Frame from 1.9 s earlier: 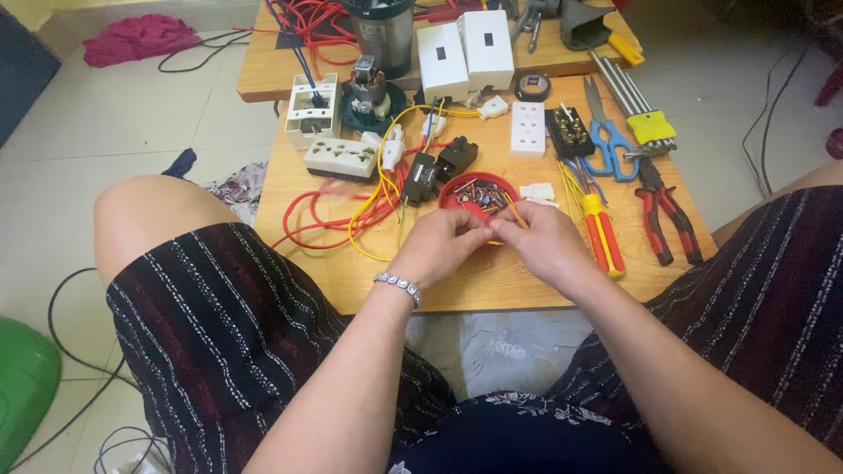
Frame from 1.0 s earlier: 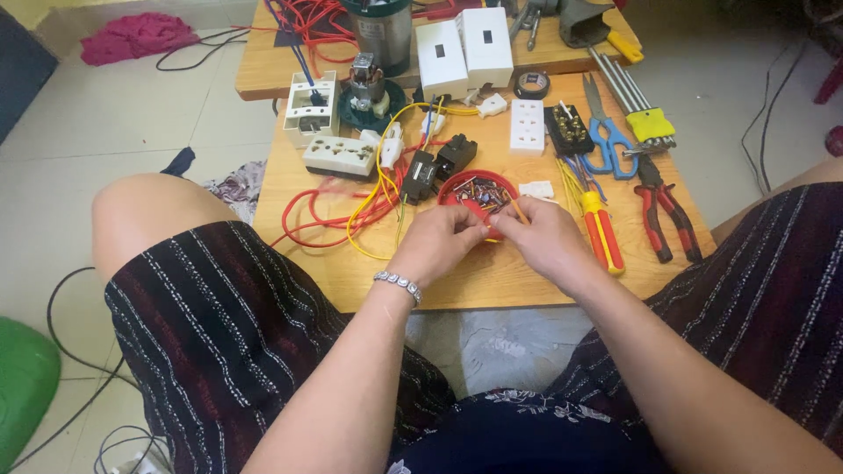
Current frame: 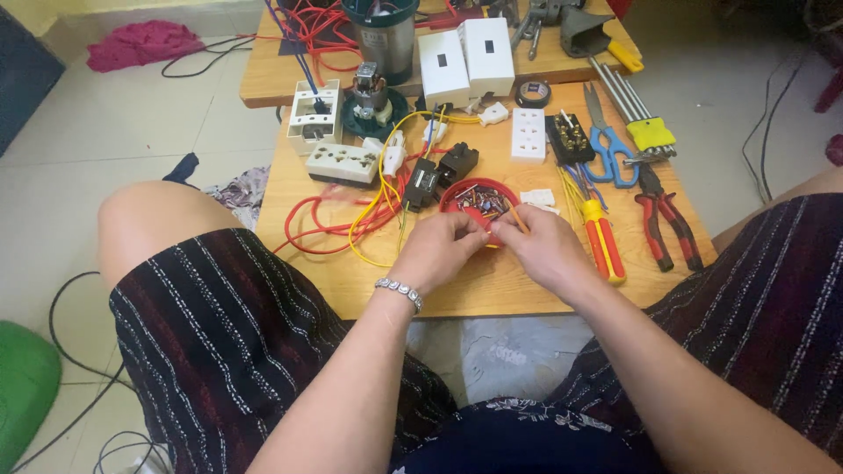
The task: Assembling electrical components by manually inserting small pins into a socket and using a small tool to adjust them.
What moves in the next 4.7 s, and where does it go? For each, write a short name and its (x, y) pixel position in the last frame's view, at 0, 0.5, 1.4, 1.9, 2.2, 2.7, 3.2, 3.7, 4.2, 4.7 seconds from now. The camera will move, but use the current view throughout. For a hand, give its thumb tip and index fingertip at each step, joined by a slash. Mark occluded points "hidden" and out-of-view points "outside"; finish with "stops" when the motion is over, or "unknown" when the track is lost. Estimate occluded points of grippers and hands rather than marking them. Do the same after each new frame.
left hand: (481, 242)/(480, 245) (475, 236)/(475, 238) (481, 240)/(475, 233) (480, 239)/(474, 233) (481, 238)/(476, 232) (480, 238)/(476, 232) (455, 225)/(452, 219) (445, 230)/(443, 225) stops
right hand: (497, 232)/(499, 235) (498, 233)/(497, 231) (498, 231)/(497, 228) (499, 230)/(497, 229) (500, 231)/(498, 229) (500, 227)/(498, 225) (497, 235)/(495, 228) (493, 249)/(490, 239) stops

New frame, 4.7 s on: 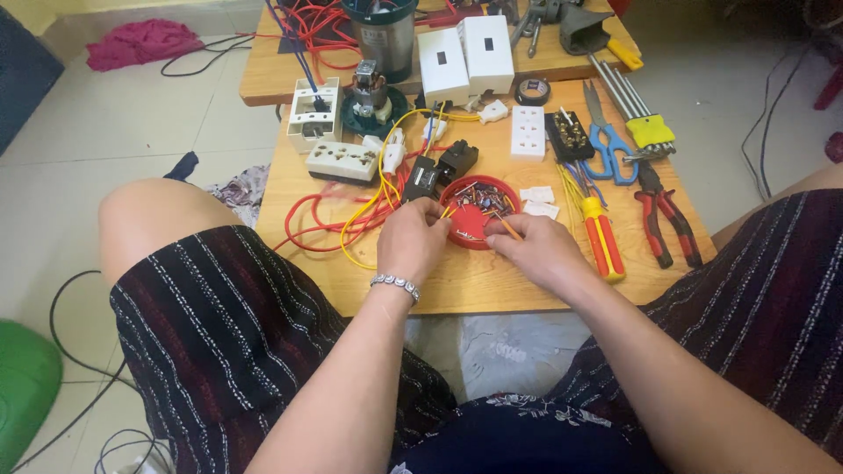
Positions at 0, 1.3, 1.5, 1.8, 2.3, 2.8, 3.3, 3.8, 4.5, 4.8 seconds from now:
small orange screwdriver: (510, 229) (510, 230) (510, 229) (509, 231) (521, 230) (530, 223) (528, 224) (528, 220) (537, 211) (543, 212)
yellow cable with white plug: (371, 199) (371, 200) (371, 200) (371, 201) (370, 203) (368, 202) (360, 204) (370, 219) stops
black circuit breaker with wires: (421, 179) (421, 179) (421, 179) (421, 179) (421, 179) (421, 179) (421, 179) (421, 179) (421, 176) (416, 156)
left hand: (447, 228)/(443, 221) (447, 228)/(443, 222) (447, 227)/(443, 221) (447, 227)/(442, 221) (442, 225)/(439, 220) (433, 236)/(434, 230) (426, 212)/(427, 213) (401, 187)/(401, 180) (435, 190)/(408, 184) (421, 161)/(405, 169)
right hand: (493, 245)/(492, 235) (491, 247)/(489, 238) (491, 248)/(489, 239) (493, 250)/(491, 242) (500, 250)/(501, 244) (514, 246)/(509, 237) (513, 246)/(508, 238) (511, 239)/(508, 231) (532, 228)/(524, 199) (540, 225)/(530, 207)

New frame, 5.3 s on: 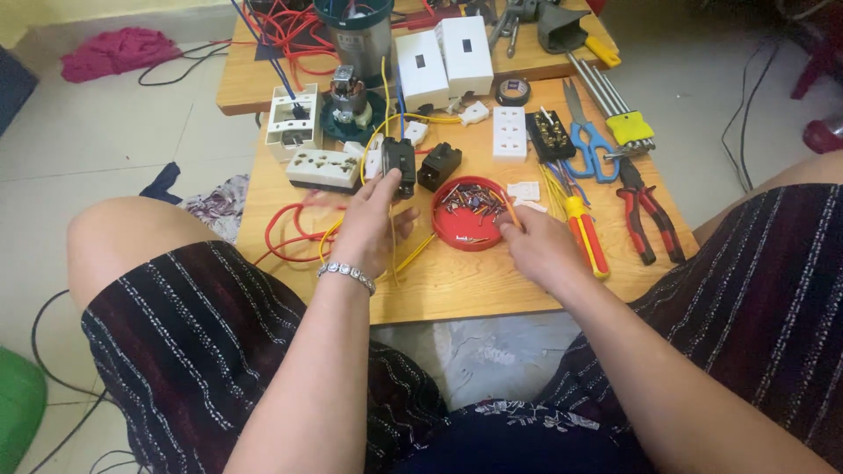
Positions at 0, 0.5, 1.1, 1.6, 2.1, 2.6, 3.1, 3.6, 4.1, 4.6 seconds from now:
small orange screwdriver: (511, 212) (486, 232) (485, 240) (449, 215) (444, 219) (448, 221) (447, 233) (451, 234) stops
round red dish of wire bits: (472, 213) (461, 214) (454, 230) stops
black circuit breaker with wires: (399, 166) (404, 177) (399, 174) (403, 181) (416, 183) (433, 187) (434, 196) (439, 197) stops
short yellow wire piece: (393, 244) (391, 253) (394, 256) (398, 259) (402, 268) hidden hidden hidden hidden hidden
left hand: (399, 168)/(385, 174) (396, 170)/(402, 181) (407, 180)/(396, 180) (383, 179)/(402, 195) (398, 178)/(407, 199) (419, 185)/(421, 200) (429, 201)/(430, 211) (432, 185)/(432, 202) stops
right hand: (506, 229)/(501, 226) (487, 252)/(482, 239) (488, 265)/(481, 259) (471, 233)/(463, 214) (470, 231)/(458, 217) (474, 232)/(460, 219) (467, 238)/(456, 245) (474, 240)/(458, 244) (478, 246)/(462, 239) (476, 247)/(464, 233)

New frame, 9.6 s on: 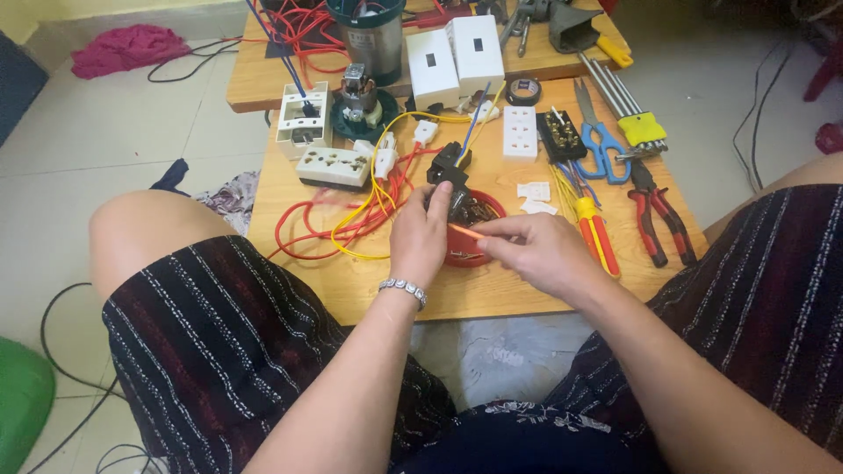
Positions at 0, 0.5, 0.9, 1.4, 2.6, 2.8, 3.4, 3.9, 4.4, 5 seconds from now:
small orange screwdriver: (468, 232) (471, 233) (480, 234) (475, 232) (472, 227) (458, 243) (455, 243) (494, 215) (565, 195) (548, 192)
black circuit breaker with wires: (453, 192) (453, 193) (454, 193) (454, 191) (416, 175) (412, 177) (406, 181) (392, 180) (424, 176) (429, 185)
short yellow wire piece: hidden hidden hidden hidden (428, 223) (431, 243) (437, 247) (456, 213) (550, 184) hidden
left hand: (448, 182)/(439, 193) (450, 184)/(441, 193) (446, 182)/(439, 193) (448, 183)/(439, 192) (408, 163)/(428, 179) (392, 165)/(417, 183) (379, 166)/(414, 188) (374, 169)/(394, 183) (411, 165)/(424, 180) (398, 171)/(435, 189)
right hand: (487, 253)/(476, 239) (490, 252)/(480, 235) (488, 254)/(473, 229) (485, 250)/(471, 228) (476, 249)/(469, 247) (457, 266)/(457, 271) (456, 272)/(459, 271) (479, 240)/(483, 238) (551, 215)/(560, 211) (530, 208)/(533, 200)

